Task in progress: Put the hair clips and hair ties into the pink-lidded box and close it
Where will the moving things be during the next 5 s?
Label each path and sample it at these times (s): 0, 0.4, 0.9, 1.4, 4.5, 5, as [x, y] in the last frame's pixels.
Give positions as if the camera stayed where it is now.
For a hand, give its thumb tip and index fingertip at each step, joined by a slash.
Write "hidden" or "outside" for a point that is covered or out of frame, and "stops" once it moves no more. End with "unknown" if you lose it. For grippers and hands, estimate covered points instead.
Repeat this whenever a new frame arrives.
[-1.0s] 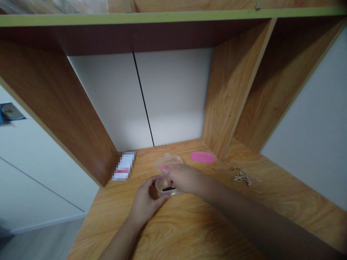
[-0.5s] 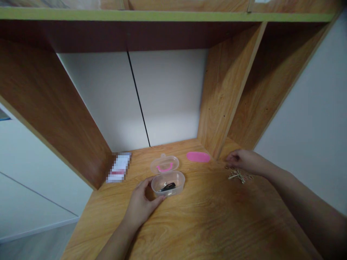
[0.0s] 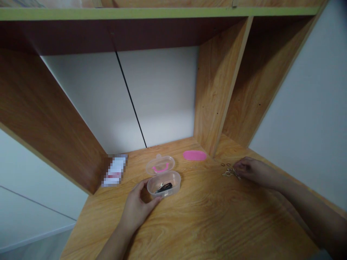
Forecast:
bunch of metallic hair clips: [230, 173] [229, 173] [226, 172] [225, 170] [168, 186] [168, 186]

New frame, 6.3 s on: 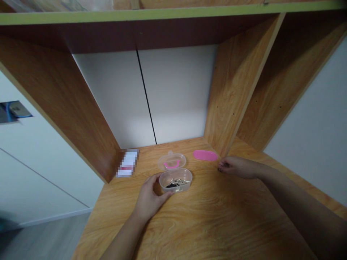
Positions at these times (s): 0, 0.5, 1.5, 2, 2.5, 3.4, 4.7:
pink oval insert tray: [205, 155] [205, 155] [205, 155] [205, 155] [205, 155] [198, 154] [173, 178]
small black hair ties: [220, 169] [181, 170] [192, 166] [244, 170] stops
left hand: [171, 191]/[166, 175] [171, 192]/[167, 175] [171, 192]/[167, 174] [170, 192]/[166, 175] [170, 192]/[166, 175] [171, 192]/[167, 175] [168, 189]/[169, 183]
right hand: [220, 169]/[229, 173] [185, 170]/[190, 173] [193, 166]/[198, 169] [247, 169]/[255, 176] [237, 162]/[235, 165] [198, 159]/[195, 148] [181, 190]/[174, 177]

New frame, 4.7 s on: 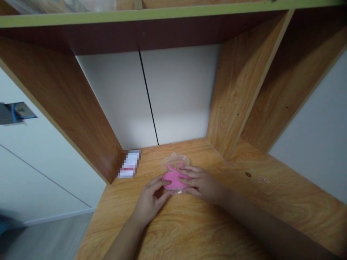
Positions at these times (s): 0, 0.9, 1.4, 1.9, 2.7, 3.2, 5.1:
small black hair ties: [248, 174] [249, 174] [249, 174] [220, 176] [168, 178] stops
left hand: [170, 192]/[171, 185] [171, 192]/[170, 186] [171, 191]/[170, 185] [171, 192]/[170, 185] [173, 192]/[167, 174] stops
right hand: [183, 192]/[176, 179] [223, 170]/[221, 170] [247, 172]/[254, 170] unknown

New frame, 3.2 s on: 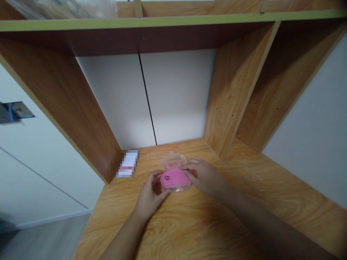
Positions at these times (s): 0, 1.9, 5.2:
small light blue hair tie: [247, 178] hidden [175, 176]

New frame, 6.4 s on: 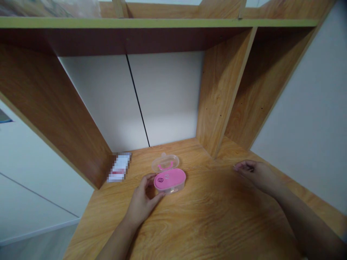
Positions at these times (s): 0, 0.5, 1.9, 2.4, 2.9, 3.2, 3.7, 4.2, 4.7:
small yellow hair tie: [235, 169] [174, 173] stops
small pale pink hair tie: [244, 175] [244, 175] [244, 174] [245, 172] [243, 175] [236, 174] [183, 172] [179, 177] [179, 177]
right hand: [229, 168]/[231, 171] [176, 176]/[173, 174] [243, 173]/[245, 175] [246, 171]/[250, 179] [245, 174]/[246, 177] [237, 173]/[238, 176] [185, 172]/[183, 174] [181, 167]/[178, 169] [182, 161]/[176, 156]

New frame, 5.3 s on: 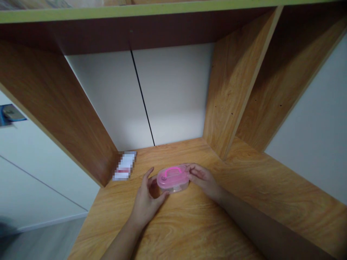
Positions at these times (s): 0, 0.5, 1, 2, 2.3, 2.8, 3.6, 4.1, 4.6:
clear plastic box with pink-handled hinged lid: [173, 180] [173, 180] [174, 180] [174, 180] [174, 180] [175, 179] [180, 175] [258, 165] hidden
pink oval insert tray: [173, 178] [173, 178] [173, 178] [173, 178] [173, 178] [173, 178] [180, 174] [259, 163] hidden
left hand: [167, 191]/[154, 168] [167, 187]/[166, 174] [167, 186]/[166, 174] [173, 191]/[166, 175] [172, 190]/[166, 176] [172, 189]/[167, 174] [171, 191]/[161, 170] [167, 189]/[164, 178] [163, 188]/[165, 181]
right hand: [189, 174]/[187, 173] [184, 179]/[180, 176] [182, 186]/[181, 178] [179, 190]/[180, 178] [178, 190]/[180, 179] [179, 189]/[180, 176] [187, 184]/[184, 167] [257, 172]/[262, 157] unknown

